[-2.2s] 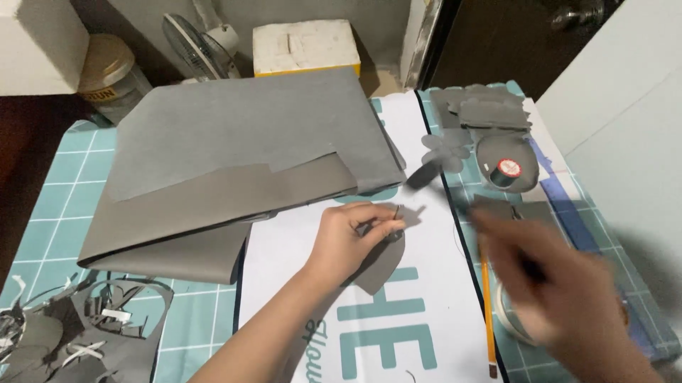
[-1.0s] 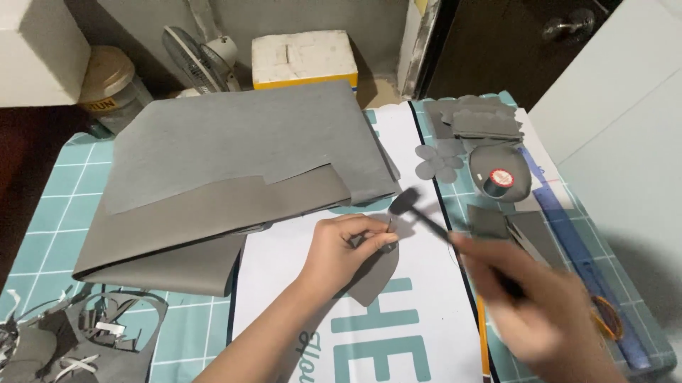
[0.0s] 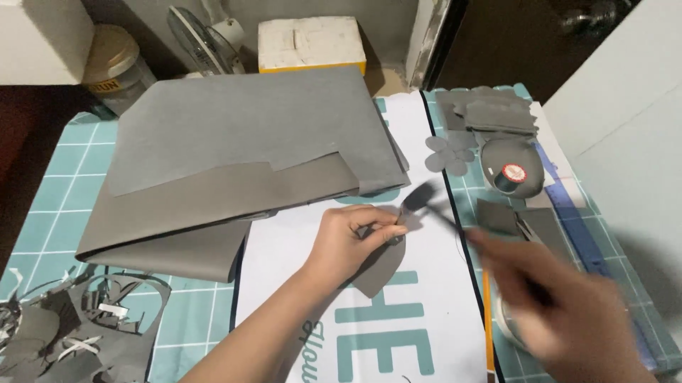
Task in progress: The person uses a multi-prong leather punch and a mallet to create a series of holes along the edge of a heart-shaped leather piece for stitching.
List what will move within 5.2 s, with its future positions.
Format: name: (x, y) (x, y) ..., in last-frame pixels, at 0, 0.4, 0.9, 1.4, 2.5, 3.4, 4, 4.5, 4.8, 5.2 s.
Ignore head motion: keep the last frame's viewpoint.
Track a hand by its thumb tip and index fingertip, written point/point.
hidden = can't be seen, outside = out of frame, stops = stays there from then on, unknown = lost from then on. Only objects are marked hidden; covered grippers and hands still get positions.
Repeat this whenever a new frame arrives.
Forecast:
black mallet: (444, 219) (460, 198) (466, 196) (563, 190) (457, 195) (410, 154) (415, 156) (430, 145) (423, 149) (404, 158)
metal multi-prong leather punch: (397, 221) (399, 225) (398, 221) (397, 218) (398, 219) (398, 223) (405, 200) (417, 197) (410, 200) (400, 205)
left hand: (403, 232)/(398, 227) (404, 234)/(398, 227) (404, 233)/(400, 228) (403, 235)/(399, 224) (401, 231)/(397, 226) (365, 281)/(380, 267) (400, 297)/(400, 272) (407, 296)/(401, 258) (413, 298)/(402, 269) (407, 293)/(401, 261)
right hand: (504, 265)/(492, 240) (530, 260)/(522, 270) (525, 267)/(525, 236) (544, 277)/(545, 229) (537, 252)/(550, 274) (391, 226)/(430, 216) (396, 224)/(420, 207) (402, 216)/(438, 202) (402, 222)/(431, 207) (394, 221)/(412, 211)

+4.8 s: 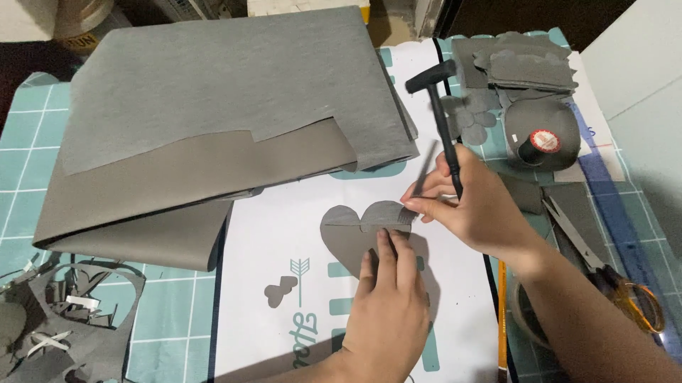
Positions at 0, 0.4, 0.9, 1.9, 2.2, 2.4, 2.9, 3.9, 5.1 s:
black mallet: (440, 115) (416, 126) (411, 131) (402, 140) (403, 141) (401, 145) (408, 136) (403, 143) (440, 167)
metal multi-prong leather punch: (421, 179) (408, 185) (407, 187) (407, 187) (406, 187) (404, 188) (407, 188) (408, 188) (415, 206)
left hand: (420, 290)/(408, 257) (413, 286)/(406, 250) (413, 285)/(406, 250) (413, 283)/(408, 245) (413, 282)/(409, 247) (411, 282)/(407, 247) (412, 281)/(407, 246) (411, 282)/(408, 248) (419, 220)/(410, 213)
right hand: (410, 206)/(446, 188) (401, 204)/(423, 193) (400, 205)/(420, 194) (399, 210)/(418, 201) (398, 210)/(418, 200) (398, 212)/(419, 202) (399, 208)/(423, 197) (400, 209)/(418, 202) (420, 240)/(457, 225)

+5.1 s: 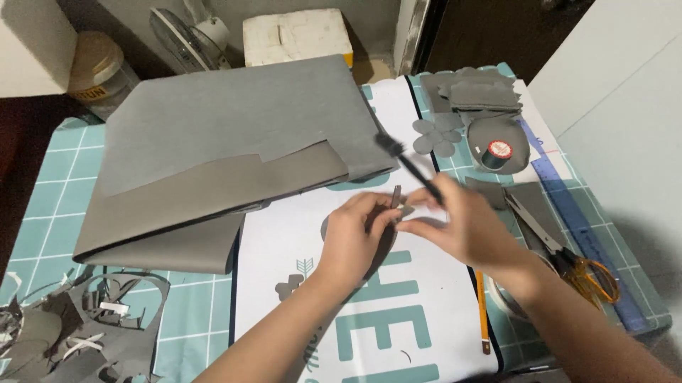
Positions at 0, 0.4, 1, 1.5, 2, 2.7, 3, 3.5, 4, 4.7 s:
black mallet: (410, 168) (440, 195) (428, 220) (441, 196) (431, 202) (436, 199) (435, 204) (435, 205) (438, 194) (475, 170)
metal multi-prong leather punch: (395, 201) (394, 204) (388, 214) (394, 205) (394, 206) (396, 206) (394, 209) (394, 209) (393, 204) (391, 202)
left hand: (399, 212)/(392, 208) (395, 213)/(384, 221) (396, 215)/(387, 221) (397, 216)/(381, 226) (398, 216)/(381, 226) (397, 216)/(386, 223) (398, 216)/(379, 228) stops
right hand: (401, 227)/(428, 211) (477, 229)/(458, 189) (476, 238)/(460, 223) (486, 233)/(474, 214) (472, 241)/(466, 217) (506, 233)/(496, 219) (499, 252)/(477, 226) (503, 250)/(485, 224) (505, 231)/(502, 213) (491, 232)/(482, 210)

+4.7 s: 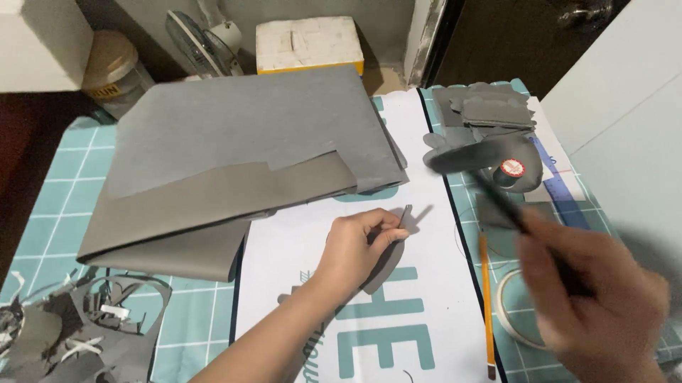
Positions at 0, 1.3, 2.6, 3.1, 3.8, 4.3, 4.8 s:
black mallet: (493, 191) (530, 185) (555, 181) (553, 177) (451, 213) (451, 218) (455, 214)
right hand: (508, 256)/(499, 233) (544, 249)/(535, 227) (540, 245)/(536, 229) (540, 243)/(543, 226) (500, 256)/(488, 228) (500, 261)/(489, 239) (507, 256)/(497, 227)

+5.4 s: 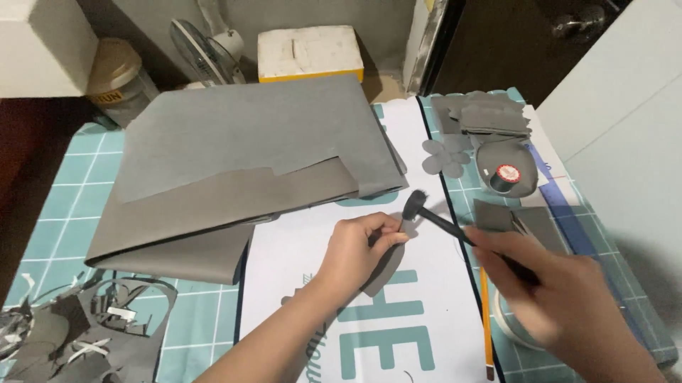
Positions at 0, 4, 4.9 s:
left hand: (406, 236)/(387, 243) (406, 242)/(403, 233) (407, 241)/(398, 243)
right hand: (489, 264)/(474, 240) (590, 251)/(591, 266) (504, 270)/(492, 239)

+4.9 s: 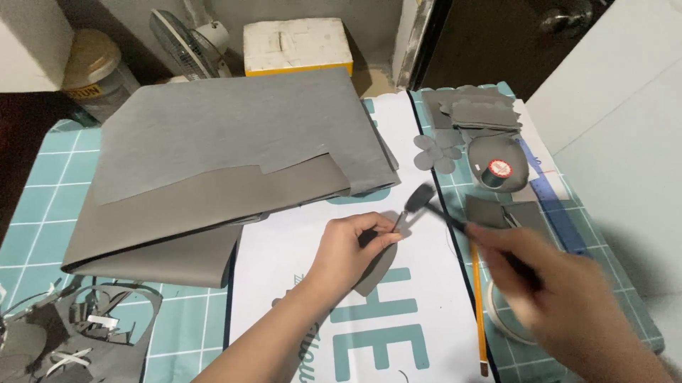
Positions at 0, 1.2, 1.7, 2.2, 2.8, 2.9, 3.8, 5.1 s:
black mallet: (448, 218) hidden (450, 223) (631, 220) (452, 224) (470, 217) (466, 217) (443, 209)
right hand: (498, 265)/(486, 235) (604, 297)/(634, 306) (487, 272)/(477, 244) (557, 277)/(553, 277) (509, 267)/(507, 247) (509, 257)/(505, 235) (498, 271)/(493, 241) (481, 251)/(469, 225)

